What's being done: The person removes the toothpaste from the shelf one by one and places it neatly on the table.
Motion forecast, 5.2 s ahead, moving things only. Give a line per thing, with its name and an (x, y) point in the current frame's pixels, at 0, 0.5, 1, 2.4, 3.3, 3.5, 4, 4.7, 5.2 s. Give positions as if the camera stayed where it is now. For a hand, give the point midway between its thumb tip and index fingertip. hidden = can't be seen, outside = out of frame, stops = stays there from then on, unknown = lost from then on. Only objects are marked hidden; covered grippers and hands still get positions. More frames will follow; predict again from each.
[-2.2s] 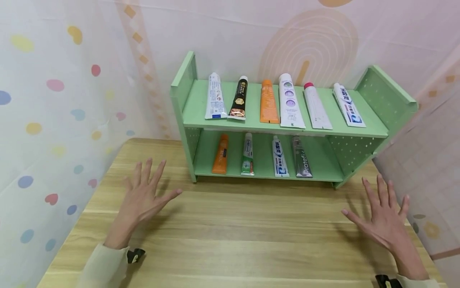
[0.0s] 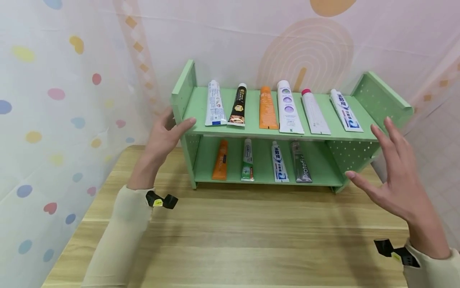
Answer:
white toothpaste tube with blue lettering: (346, 112) (346, 112) (346, 112) (344, 110) (351, 121) (352, 121) (360, 131) (366, 156) (353, 174)
right hand: (348, 152) (339, 137) (329, 126) (327, 128) (343, 140) (345, 142) (353, 151) (358, 176) (347, 191)

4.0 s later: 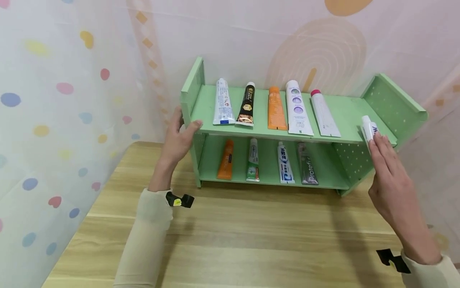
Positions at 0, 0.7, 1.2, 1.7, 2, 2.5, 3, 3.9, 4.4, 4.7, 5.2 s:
white toothpaste tube with blue lettering: (373, 134) (378, 160) (363, 178) (354, 191) (349, 199) (344, 205) (344, 215) (346, 226) (350, 228) stops
right hand: (364, 155) (369, 180) (356, 194) (349, 208) (346, 215) (339, 221) (334, 229) (332, 221) (336, 193) (342, 179) (347, 154)

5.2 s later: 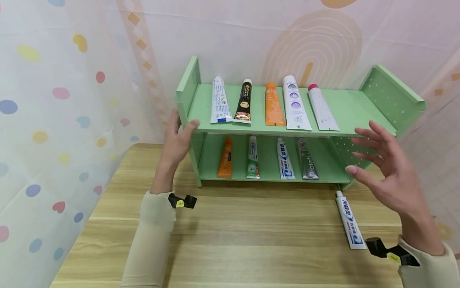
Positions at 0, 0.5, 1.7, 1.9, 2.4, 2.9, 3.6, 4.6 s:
white toothpaste tube with pink cap: (322, 109) (322, 109) (322, 109) (322, 109) (322, 109) (322, 109) (324, 110) (339, 112)
right hand: (346, 148) (346, 120) (330, 97) (324, 95) (314, 94) (307, 101) (308, 106) (322, 110)

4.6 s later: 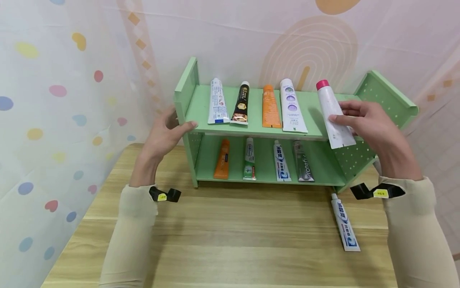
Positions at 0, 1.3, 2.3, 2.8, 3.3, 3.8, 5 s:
white toothpaste tube with pink cap: (334, 115) (342, 151) (335, 183) (329, 194) (328, 207) (327, 218) (328, 221)
right hand: (318, 112) (330, 151) (322, 181) (317, 191) (316, 201) (313, 212) (319, 218)

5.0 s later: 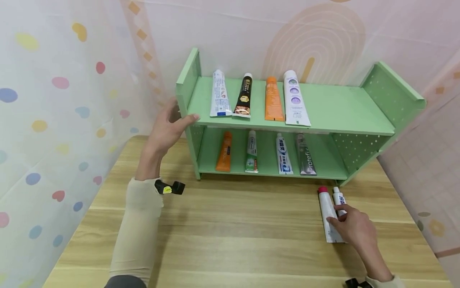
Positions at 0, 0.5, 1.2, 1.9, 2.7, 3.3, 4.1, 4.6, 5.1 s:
right hand: (320, 212) (323, 210) (320, 189) (323, 166) (326, 132) (316, 103) (295, 89) (284, 91) (280, 94)

